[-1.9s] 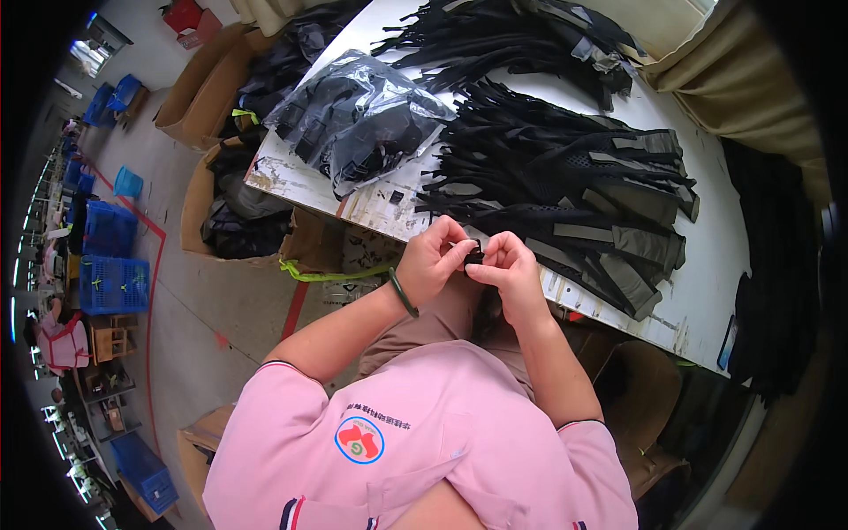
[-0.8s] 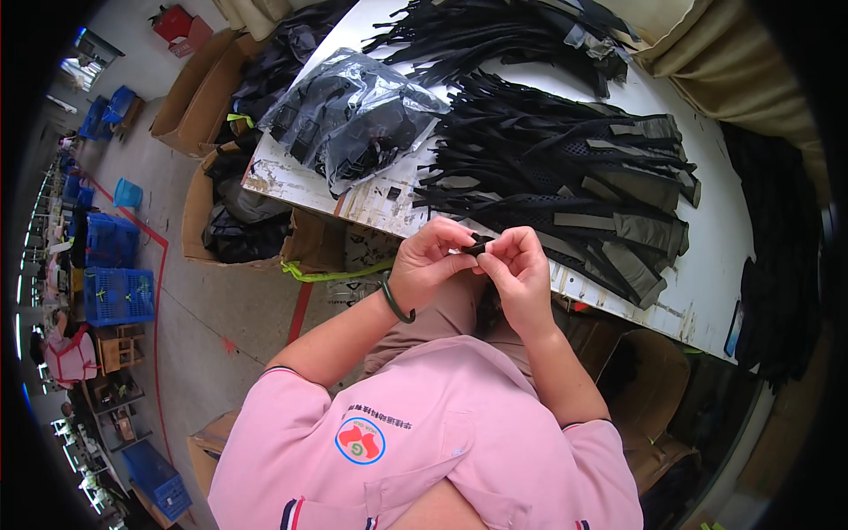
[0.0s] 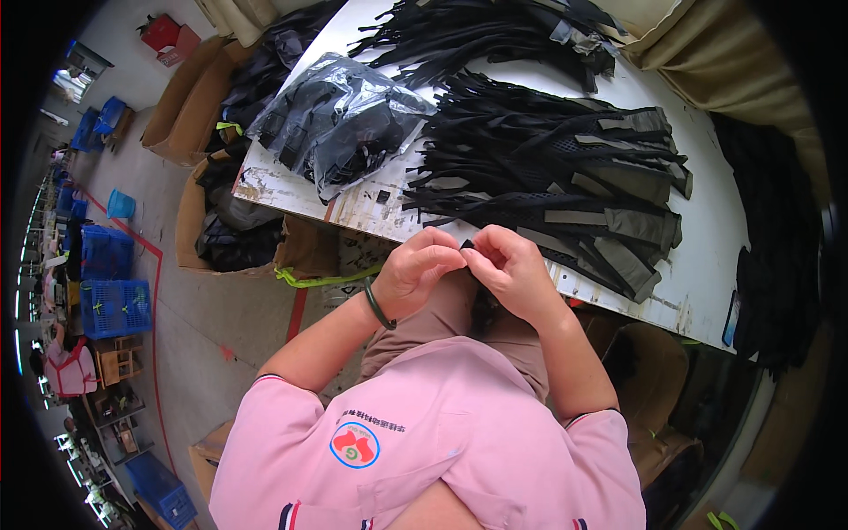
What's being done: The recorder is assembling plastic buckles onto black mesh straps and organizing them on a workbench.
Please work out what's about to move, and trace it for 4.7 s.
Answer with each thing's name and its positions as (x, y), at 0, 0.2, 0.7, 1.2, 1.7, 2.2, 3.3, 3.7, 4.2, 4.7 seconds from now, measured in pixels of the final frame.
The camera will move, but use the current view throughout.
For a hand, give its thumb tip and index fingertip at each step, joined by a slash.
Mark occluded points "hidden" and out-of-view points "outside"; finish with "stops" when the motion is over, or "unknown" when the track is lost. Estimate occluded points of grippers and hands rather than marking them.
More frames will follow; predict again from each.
black mesh strap with grey trim: (550, 215) (550, 215) (549, 195) (559, 175) (543, 214) (551, 247) (570, 288) (565, 292) (561, 302) (489, 287)
left hand: (452, 271)/(459, 264) (451, 285)/(447, 269) (437, 239)/(422, 201) (419, 141)/(421, 141) (417, 182)/(414, 179) (405, 167)/(397, 170) (445, 213)/(447, 197) (452, 222)/(452, 208) (450, 226)/(448, 215) (432, 228)/(436, 220)
right hand: (471, 254)/(477, 260) (457, 247)/(464, 253) (563, 187)/(561, 178) (583, 171)/(587, 166) (578, 210)/(589, 209) (447, 206)/(446, 194) (464, 213)/(459, 217) (470, 209)/(464, 209) (466, 215)/(463, 215) (453, 232)/(449, 218)

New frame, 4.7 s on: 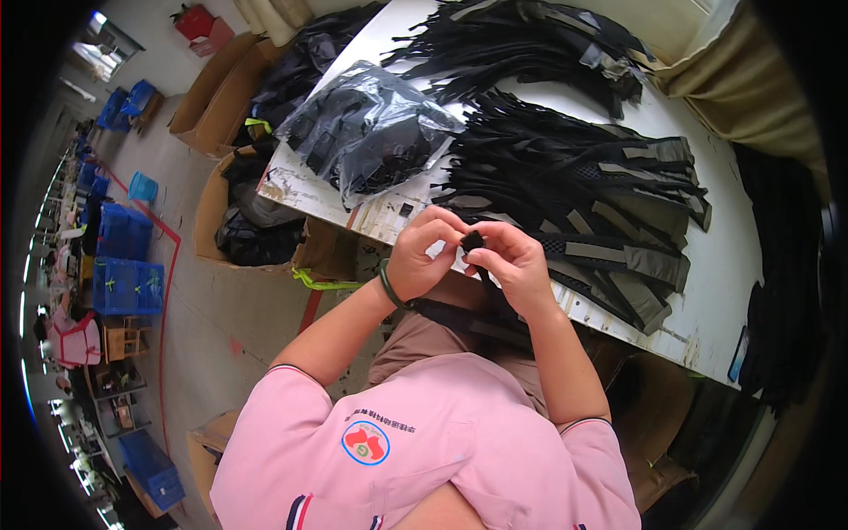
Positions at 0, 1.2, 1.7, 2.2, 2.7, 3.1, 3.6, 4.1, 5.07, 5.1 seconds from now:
black mesh strap with grey trim: (506, 310) (496, 316) (496, 315) (494, 329) stops
black mesh strap with grey trim: (572, 249) (572, 249) (572, 249) (577, 255) (579, 252) (584, 257) (579, 265) (577, 267) (584, 267) (584, 267)
black plastic buckle: (472, 241) (491, 264) (475, 290) (411, 305) hidden hidden hidden hidden hidden hidden
black plastic buckle: hidden hidden hidden hidden hidden (454, 195) (475, 222) (479, 227) (485, 241) (486, 241)
left hand: (458, 246)/(462, 240) (484, 282)/(486, 265) (471, 311)/(476, 294) (428, 222)/(428, 214) (426, 180)/(418, 169) (449, 197)/(456, 186) (463, 208)/(473, 217) (472, 212)/(485, 223) (477, 222)/(490, 234) (478, 222)/(491, 235)
right hand: (477, 253)/(475, 239) (490, 270)/(509, 265) (484, 272)/(482, 277) (486, 249)/(485, 241) (479, 238)/(477, 232) (487, 225)/(479, 214) (489, 232)/(481, 229) (491, 234)/(485, 235) (502, 254)/(500, 247) (502, 255)/(499, 248)

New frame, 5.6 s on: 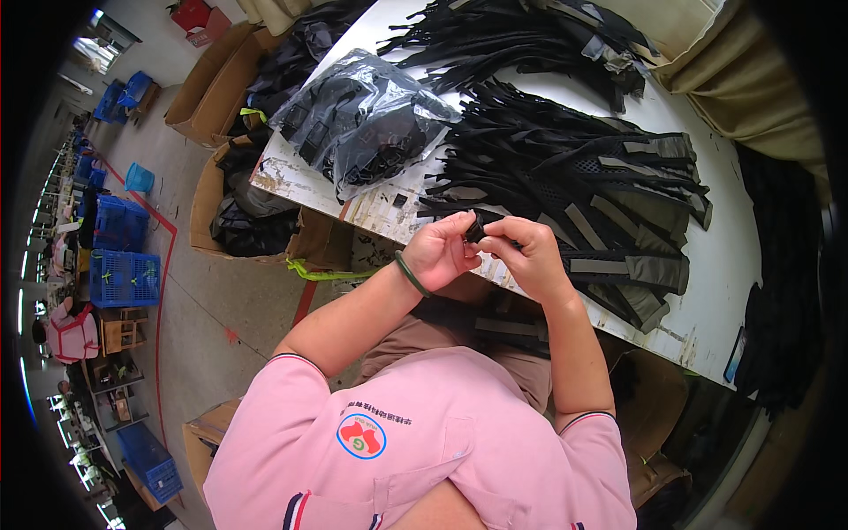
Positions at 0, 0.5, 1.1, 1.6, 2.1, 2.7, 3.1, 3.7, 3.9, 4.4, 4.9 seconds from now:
black mesh strap with grey trim: (575, 265) (570, 252) (566, 246) (575, 269) (481, 328) stops
black mesh strap with grey trim: hidden hidden hidden hidden (534, 249) (541, 254) (541, 255) (546, 269) (548, 274) (563, 304) (565, 314)
black plastic buckle: (474, 231) (476, 230) (487, 235) (470, 262) (388, 304) hidden hidden hidden hidden hidden hidden
left hand: (466, 212)/(475, 220) (483, 210)/(477, 214) (492, 248)/(486, 236) (475, 284)/(476, 259) (399, 306)/(390, 293) (477, 196)/(485, 196) (453, 235)/(455, 226) (423, 169)/(418, 165) (423, 159)/(414, 150) (455, 211)/(459, 203) (460, 234)/(463, 221)
right hand: (489, 241)/(488, 234) (489, 236)/(490, 228) (486, 241)/(507, 233) (505, 236)/(508, 240) (537, 283)/(546, 276) (557, 271)/(558, 263) (559, 280)/(564, 270) (455, 238)/(454, 228) (454, 237)/(452, 232) (468, 225)/(462, 228) (482, 228)/(474, 228)

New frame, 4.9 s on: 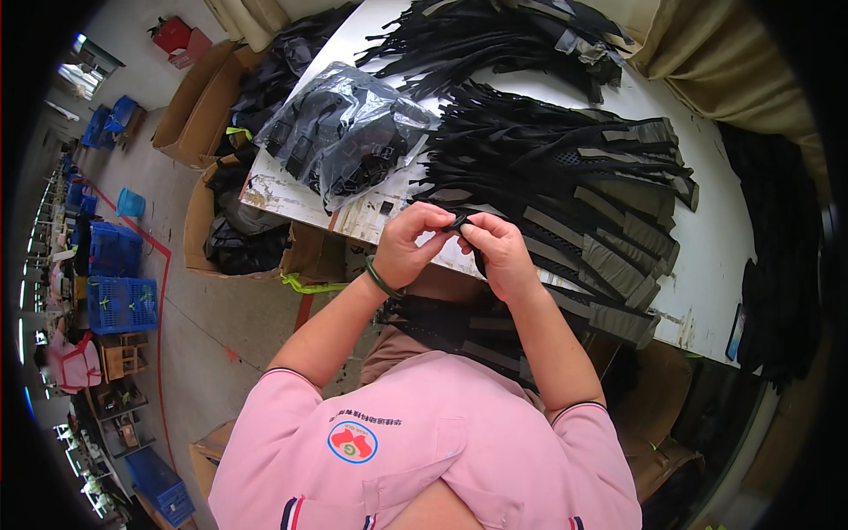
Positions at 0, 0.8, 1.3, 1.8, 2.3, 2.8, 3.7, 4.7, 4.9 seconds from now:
black mesh strap with grey trim: (556, 305) (551, 310) (546, 328) (484, 311) (476, 322) (470, 321) (480, 327) (469, 327) (469, 327)
black plastic buckle: (457, 223) (453, 214) (454, 226) (450, 238) (449, 249) (458, 260) (406, 297) hidden hidden
left hand: (446, 236)/(447, 222) (444, 228)/(442, 214) (443, 234)/(443, 227) (439, 239)/(443, 229) (442, 243)/(445, 248) (450, 257)/(446, 256) (416, 310)/(416, 295) (432, 221)/(430, 217) (435, 224)/(434, 217)
right hand: (467, 228)/(459, 228) (464, 225)/(457, 222) (461, 238)/(462, 234) (462, 255)/(456, 241) (460, 268)/(458, 262) (458, 268)/(476, 257) (494, 237)/(496, 234) (518, 243)/(522, 233) (458, 237)/(458, 221)

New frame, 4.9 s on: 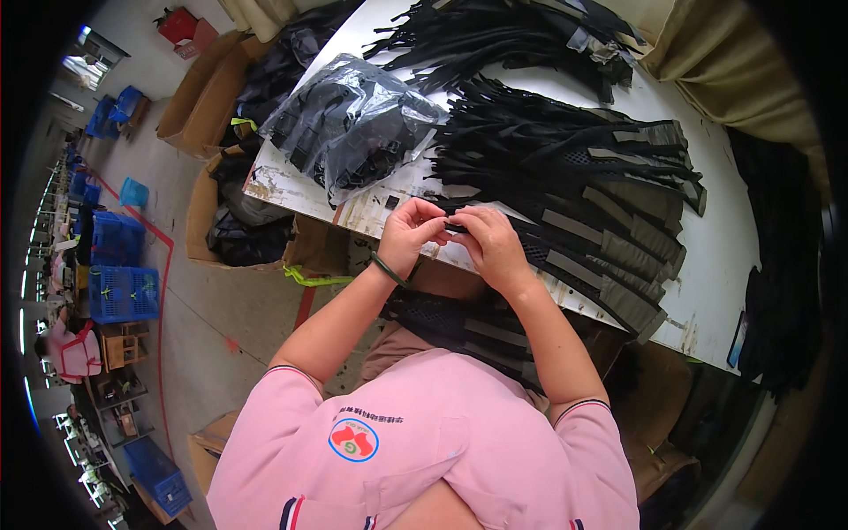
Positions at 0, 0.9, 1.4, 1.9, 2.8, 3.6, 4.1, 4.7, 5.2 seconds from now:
black mesh strap with grey trim: (546, 261) (547, 276) (557, 293) (560, 301) (551, 297) (562, 310) (549, 324) (478, 318) (471, 323)
black plastic buckle: hidden hidden (443, 225) (453, 235) (465, 224) (461, 231) (452, 234) (461, 248) (457, 258)
left hand: (440, 220)/(439, 213) (399, 152)/(389, 149) (441, 218)/(441, 204) (448, 235)/(447, 224) (454, 240)/(454, 230) (450, 240)/(446, 234) (438, 230)/(443, 232) (451, 243)/(447, 242) (451, 273)/(454, 257)
right hand: (463, 235)/(464, 218) (448, 230)/(449, 223) (454, 236)/(448, 238) (462, 243)/(458, 245) (470, 231)/(463, 229) (466, 240)/(462, 234) (459, 257)/(454, 250) (457, 261)/(477, 249) (469, 248)/(467, 245)

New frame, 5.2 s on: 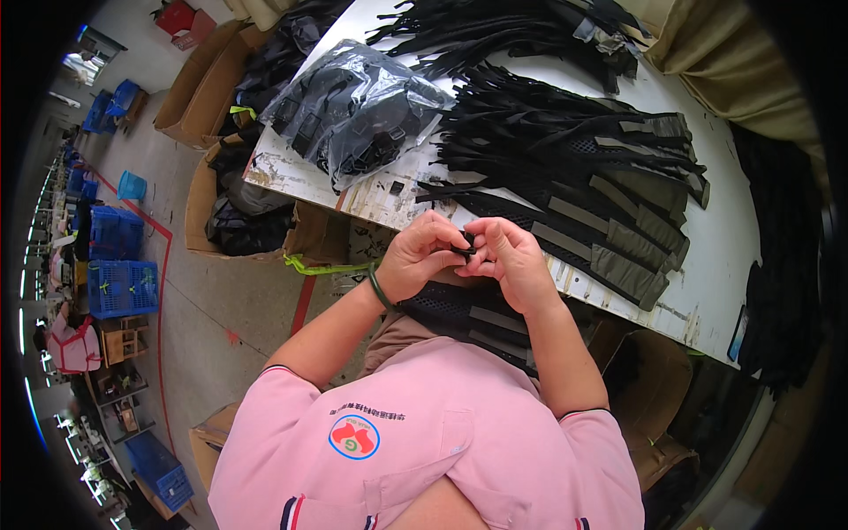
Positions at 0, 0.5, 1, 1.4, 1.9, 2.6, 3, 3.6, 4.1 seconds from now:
black mesh strap with grey trim: (546, 236) (550, 234) (551, 239) (552, 249) (552, 256) (561, 263) (574, 280) (575, 285) (571, 278)
black plastic buckle: (465, 244) (392, 275) hidden hidden hidden hidden hidden hidden hidden
black plastic buckle: hidden hidden hidden hidden hidden (430, 171) (451, 222) (462, 231) (462, 224)
left hand: (459, 259)/(463, 242) (405, 289)/(401, 262) (443, 213)/(446, 198) (452, 213)/(451, 202) (448, 210)/(447, 207) (427, 167)/(428, 163) (448, 228)/(454, 211) (457, 228)/(470, 215) (456, 217)/(465, 208)
right hand: (478, 234)/(475, 231) (500, 214)/(506, 202) (478, 218)/(483, 209) (463, 219)/(462, 207) (452, 219)/(451, 208) (465, 216)/(461, 215) (477, 226)/(468, 228) (472, 244)/(469, 242) (473, 235)/(469, 226)

